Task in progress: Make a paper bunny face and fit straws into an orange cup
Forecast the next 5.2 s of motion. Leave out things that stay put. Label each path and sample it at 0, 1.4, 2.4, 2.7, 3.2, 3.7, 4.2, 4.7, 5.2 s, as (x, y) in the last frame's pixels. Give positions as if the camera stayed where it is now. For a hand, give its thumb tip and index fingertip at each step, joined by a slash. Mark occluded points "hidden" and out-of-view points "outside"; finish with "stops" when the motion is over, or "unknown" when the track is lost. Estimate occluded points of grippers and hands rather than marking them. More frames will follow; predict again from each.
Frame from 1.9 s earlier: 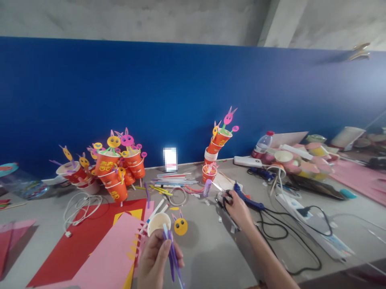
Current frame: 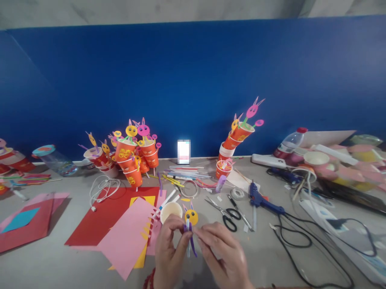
purple and white straw bundle: (189, 237) (196, 243) (198, 241) (199, 240) (200, 237) (194, 210) (192, 223) (192, 226) (193, 228)
orange paper cup: (171, 214) (171, 214) (171, 214) (171, 214) (171, 214) (172, 216) (177, 227) (178, 228) (180, 230)
left hand: (186, 231)/(185, 229) (197, 236)/(198, 241) (201, 236)/(198, 242) (202, 237)/(200, 244) (201, 243)/(200, 246) (173, 228)/(171, 203) (171, 240)/(177, 210) (175, 243)/(178, 210) (176, 245)/(178, 210)
right hand: (202, 241)/(191, 231) (195, 227)/(202, 235) (194, 224)/(197, 226) (196, 219)/(201, 227) (198, 223)/(201, 229) (200, 204)/(199, 204) (193, 224)/(191, 222) (194, 227)/(190, 226) (194, 231)/(188, 228)

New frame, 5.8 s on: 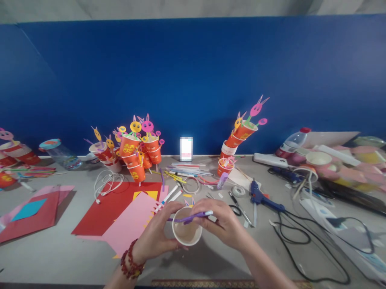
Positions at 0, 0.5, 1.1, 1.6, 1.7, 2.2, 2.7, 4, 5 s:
purple and white straw bundle: (193, 217) (195, 217) (195, 214) (195, 211) (193, 210) (187, 205) (186, 202) (192, 218) (200, 223)
orange paper cup: (187, 226) (188, 226) (188, 225) (189, 223) (188, 223) (190, 226) (191, 225) (192, 239) (192, 237)
left hand: (187, 247)/(184, 207) (188, 245)/(184, 207) (189, 243)/(184, 205) (192, 238)/(188, 204) (191, 238)/(188, 204) (191, 241)/(188, 208) (193, 241)/(189, 207) (197, 259)/(194, 217) (190, 245)/(194, 217)
right hand: (196, 220)/(191, 216) (197, 218)/(193, 217) (195, 214)/(192, 209) (193, 214)/(191, 220) (193, 214)/(193, 221) (192, 208)/(193, 217) (191, 208)/(193, 213) (192, 223)/(197, 232) (200, 227)/(202, 237)

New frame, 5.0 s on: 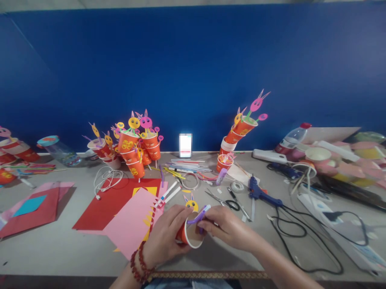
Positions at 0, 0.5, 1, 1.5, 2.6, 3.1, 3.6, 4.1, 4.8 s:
purple and white straw bundle: (198, 218) (200, 214) (200, 214) (199, 215) (195, 214) (192, 216) (189, 220) (191, 217) (193, 218)
orange paper cup: (191, 231) (191, 230) (190, 228) (189, 226) (188, 221) (187, 230) stops
left hand: (189, 239)/(193, 211) (191, 238)/(195, 211) (195, 242)/(191, 208) (195, 241)/(190, 208) (196, 240)/(187, 204) (197, 259)/(174, 203) (198, 257)/(166, 205) stops
right hand: (199, 221)/(200, 231) (196, 221)/(196, 224) (197, 220)/(194, 220) (196, 224)/(196, 226) (197, 225)/(200, 224) (188, 222)/(194, 228) (193, 222)/(196, 229) (193, 221)/(200, 232) (192, 221)/(196, 231)

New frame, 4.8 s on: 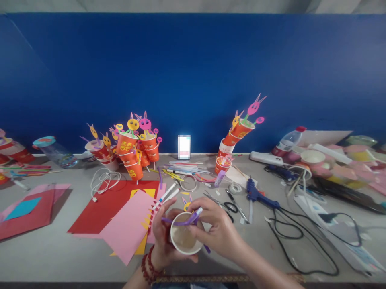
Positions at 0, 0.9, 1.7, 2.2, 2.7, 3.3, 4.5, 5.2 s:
purple and white straw bundle: (191, 220) (191, 215) (182, 209) (185, 230) (194, 226) (204, 236) (204, 262) (200, 266)
orange paper cup: (186, 234) (185, 228) (177, 223) (174, 226) (182, 227) (194, 251) (203, 275) (205, 279)
left hand: (199, 261)/(166, 205) (191, 264)/(163, 199) (188, 248)/(151, 199) (183, 252)/(147, 202) (190, 258)/(160, 201) (177, 242)/(184, 242) (184, 276)/(186, 280) (178, 274)/(176, 282)
right hand: (190, 224)/(195, 233) (189, 222)/(194, 229) (195, 238)/(197, 243) (199, 247)/(203, 246) (191, 230)/(186, 228) (197, 238)/(199, 240) (201, 272)/(192, 268) (200, 280)/(195, 272)

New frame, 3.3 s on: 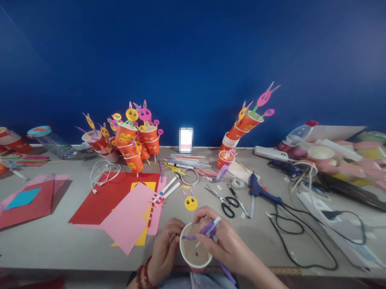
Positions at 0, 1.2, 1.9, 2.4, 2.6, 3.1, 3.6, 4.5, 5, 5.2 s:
purple and white straw bundle: (206, 232) (205, 257) (201, 260) (200, 214) (198, 205) (200, 197) (189, 182) (187, 187) (200, 213) (199, 227)
orange paper cup: (196, 246) (204, 269) (205, 273) (197, 239) (194, 225) (192, 221) (186, 207) (185, 215) (192, 226) (192, 239)
left hand: (178, 237)/(185, 237) (185, 269)/(187, 274) (179, 268)/(176, 276) (175, 218)/(179, 224) (194, 238)/(194, 207) (189, 218)/(192, 204) (183, 197)/(192, 198) (182, 209)/(187, 206) (196, 245)/(192, 207) (194, 262)/(194, 218)
right hand: (199, 235)/(201, 236) (202, 266)/(193, 262) (201, 273)/(196, 265) (200, 218)/(201, 233) (199, 209)/(202, 225) (195, 201)/(199, 207) (204, 199)/(203, 191) (206, 209)/(204, 206) (197, 218)/(200, 217) (199, 227)/(196, 228)

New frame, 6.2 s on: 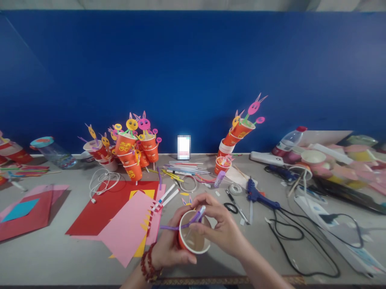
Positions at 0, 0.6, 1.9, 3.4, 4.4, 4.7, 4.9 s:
purple and white straw bundle: (194, 219) (195, 209) (188, 199) (192, 200) (187, 202) (182, 206) (184, 211)
orange paper cup: (194, 234) (192, 225) (186, 219) (187, 223) (184, 223) (183, 229) (181, 234)
left hand: (196, 260)/(191, 208) (193, 236)/(189, 202) (185, 219)/(182, 197) (185, 220)/(183, 198) (157, 216)/(173, 196) (177, 208)/(178, 199) (182, 204)/(184, 204)
right hand: (192, 223)/(193, 224) (190, 217)/(191, 218) (188, 202)/(189, 207) (189, 201)/(188, 207) (189, 227)/(191, 216) (189, 232)/(188, 223) (187, 224)/(186, 213)

